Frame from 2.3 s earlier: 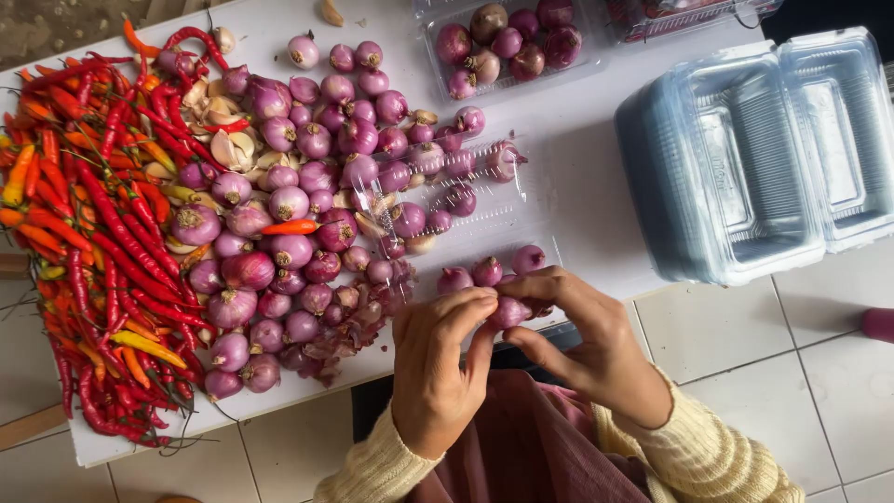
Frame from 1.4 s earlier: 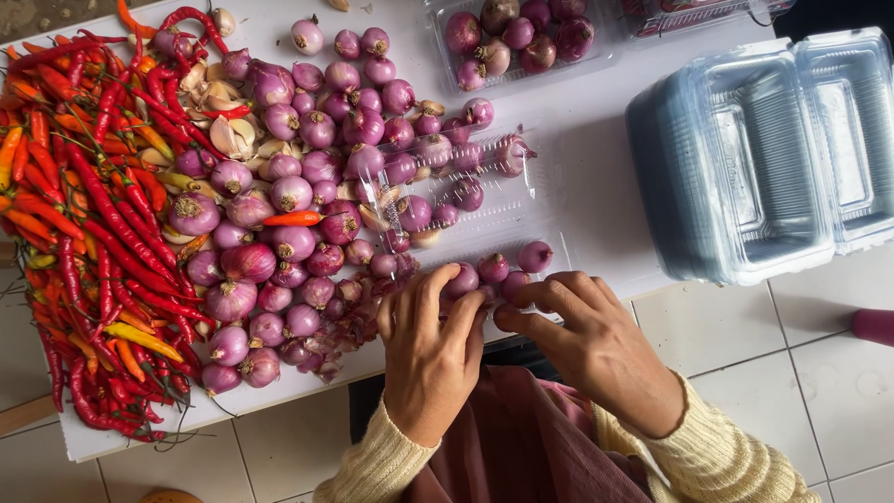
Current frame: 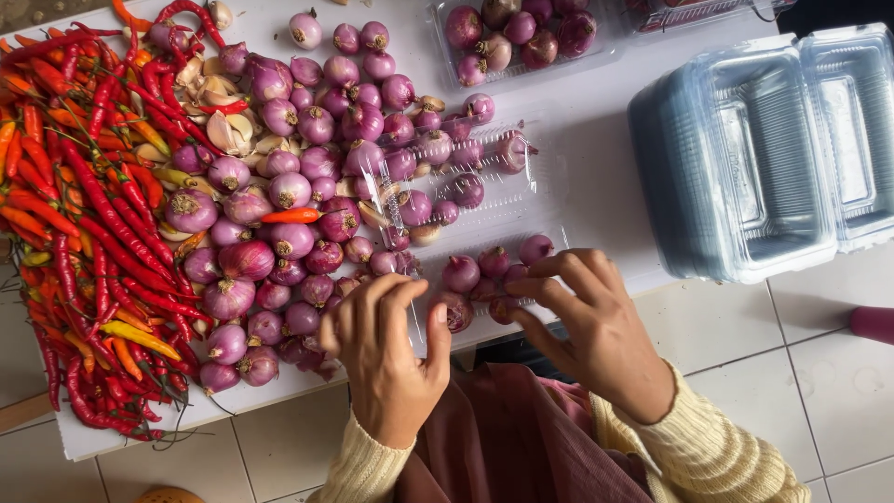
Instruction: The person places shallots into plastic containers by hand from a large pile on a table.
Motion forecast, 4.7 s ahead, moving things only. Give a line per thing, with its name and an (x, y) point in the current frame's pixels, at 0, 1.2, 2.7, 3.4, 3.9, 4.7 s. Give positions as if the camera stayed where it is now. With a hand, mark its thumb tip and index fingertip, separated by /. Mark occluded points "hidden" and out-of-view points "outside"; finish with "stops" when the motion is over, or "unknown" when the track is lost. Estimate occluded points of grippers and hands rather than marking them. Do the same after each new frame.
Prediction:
round purple shallot: (373, 36) (373, 36) (373, 36) hidden hidden (446, 283)
left hand: (438, 305)/(423, 287) (473, 329)/(488, 285) (460, 314)/(430, 284) (407, 338)/(389, 316) (400, 335)/(387, 313) (420, 309)/(420, 281)
right hand: (508, 312)/(509, 287) (495, 323)/(503, 306) (480, 165)/(462, 136) (394, 33)/(386, 40) (361, 23)/(340, 8) (454, 277)/(426, 269)

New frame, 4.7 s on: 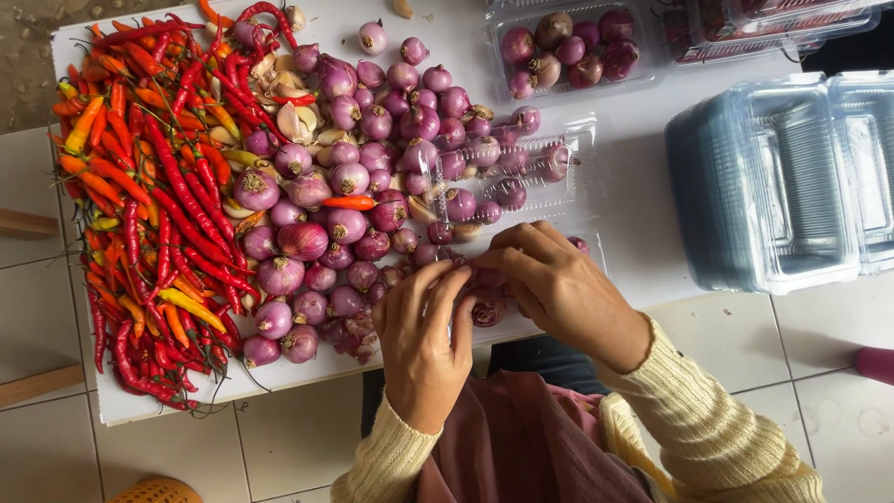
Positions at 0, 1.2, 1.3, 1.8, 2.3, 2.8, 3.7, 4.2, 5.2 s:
clear plastic clamshell container: (517, 226) (514, 241) (514, 243) (517, 241) (508, 233) (508, 233) (508, 233) (509, 239) (527, 279)
round purple shallot: (413, 50) (413, 50) (411, 57) (400, 11) (598, 265) (596, 270) (586, 274) (586, 274) hidden
left hand: (466, 296)/(469, 270) (434, 313)/(431, 302) (427, 316)/(423, 302) (442, 308)/(442, 298) (556, 314)/(538, 298) (547, 311)/(552, 284) (432, 274)/(402, 228) (445, 258)/(421, 215) (454, 321)/(457, 303)
right hand: (501, 268)/(475, 259) (452, 39)/(403, 33) (452, 45)/(401, 41) (413, 18)/(416, 10) (604, 280)/(597, 255) (608, 282)/(600, 263) (634, 249)/(643, 200) (589, 284)/(589, 259) (637, 290)/(612, 271)

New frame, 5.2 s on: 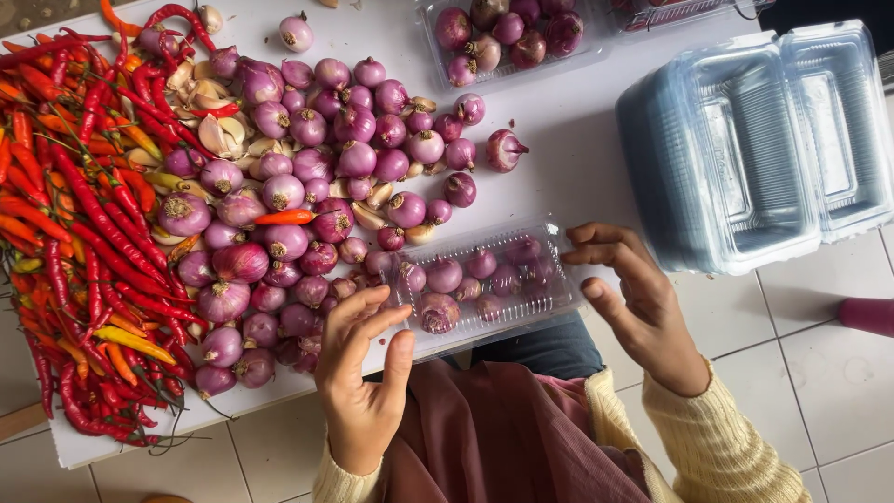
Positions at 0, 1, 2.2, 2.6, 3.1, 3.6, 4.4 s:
clear plastic clamshell container: (479, 279) (477, 293) (508, 24) outside outside stops
large reddish shallot: (437, 313) (439, 321) (455, 56) (460, 28) stops
small purple shallot: (487, 306) (493, 316) (515, 52) (515, 24) (522, 20) stops
left hand: (403, 333)/(405, 313) (415, 359)/(396, 312) (428, 65)/(414, 43) (435, 41)/(414, 18) (436, 37)/(411, 28) (470, 133)/(441, 74) (706, 245)/(660, 178)
right hand: (590, 283)/(567, 262) (582, 303)/(581, 258) (619, 42)/(606, 9) (602, 30)/outside (624, 32)/outside (824, 260)/(824, 214) (712, 267)/(737, 229)

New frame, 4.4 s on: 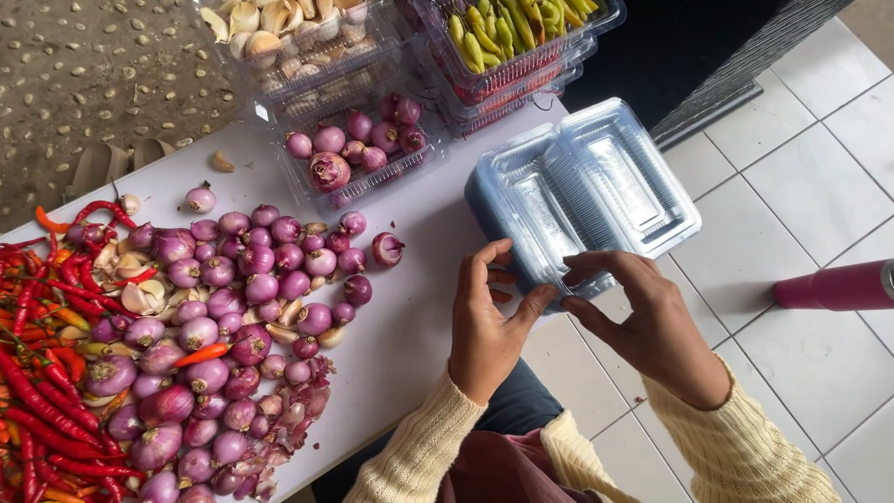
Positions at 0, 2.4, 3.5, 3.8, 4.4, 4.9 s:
clear plastic clamshell container: (587, 203) (325, 411) (333, 342) (334, 342) (345, 343) (348, 338)
left hand: (553, 288)/(506, 243) (247, 426)/(316, 357) (336, 406)/(312, 380) (319, 393)/(296, 372) (196, 196)/(183, 185) (222, 189)/(209, 176)
right hand: (563, 303)/(567, 270) (523, 467)/(513, 455) (461, 325)/(452, 303) (456, 326)/(454, 309) (464, 314)/(458, 308) (462, 312)/(454, 309)

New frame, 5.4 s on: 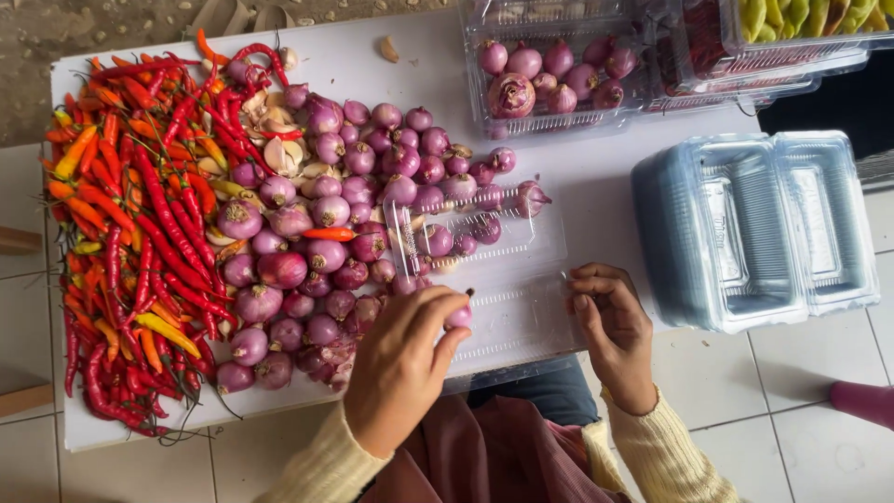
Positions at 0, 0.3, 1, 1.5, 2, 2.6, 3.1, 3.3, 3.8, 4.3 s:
pale purple shallot: (457, 316) (452, 325) (436, 316) (428, 315) (427, 314) hidden hidden hidden hidden hidden
dark red pointed shallot: (528, 198) (528, 198) (528, 198) (533, 199) (579, 189) (462, 315) (463, 311) (463, 313) (472, 325) (472, 325)
left hand: (465, 326)/(461, 301) (453, 329)/(457, 312) (442, 322)/(439, 315) (436, 320)/(430, 314) (436, 320)/(430, 315) (432, 318)/(426, 308) (433, 318)/(427, 309) (433, 319)/(426, 309) (435, 328)/(422, 305) (418, 350)/(412, 330)
right hand: (581, 297)/(572, 292) (583, 298)/(573, 294) (591, 289)/(589, 270) (556, 220)/(547, 179) (580, 206)/(594, 167) (464, 334)/(467, 295) (466, 333)/(473, 296) (467, 332)/(470, 295) (477, 298)/(481, 250) (393, 105)/(381, 74)

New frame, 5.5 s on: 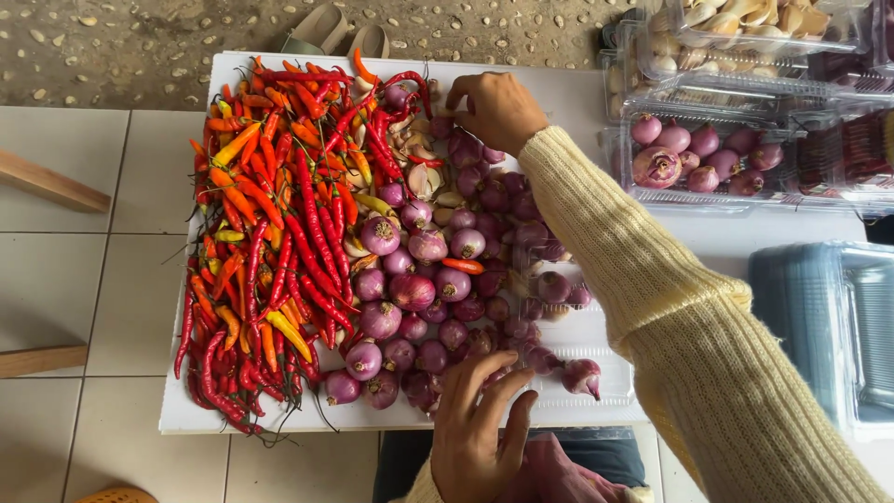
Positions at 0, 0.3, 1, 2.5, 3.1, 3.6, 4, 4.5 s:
smooth purple shallot: hidden (503, 133) (587, 385) (602, 357) (600, 357) stops
left hand: (527, 389)/(530, 372) (545, 389)/(543, 368) (598, 409)/(583, 364) (600, 359)/(595, 357) (585, 387)/(573, 365) stops
right hand: (461, 111)/(455, 101) (496, 150)/(471, 119) (603, 408)/(599, 384) (618, 370)/(623, 357) (625, 377)/(621, 355) (622, 369)/(618, 350) (625, 367)/(611, 344) (624, 370)/(613, 344)

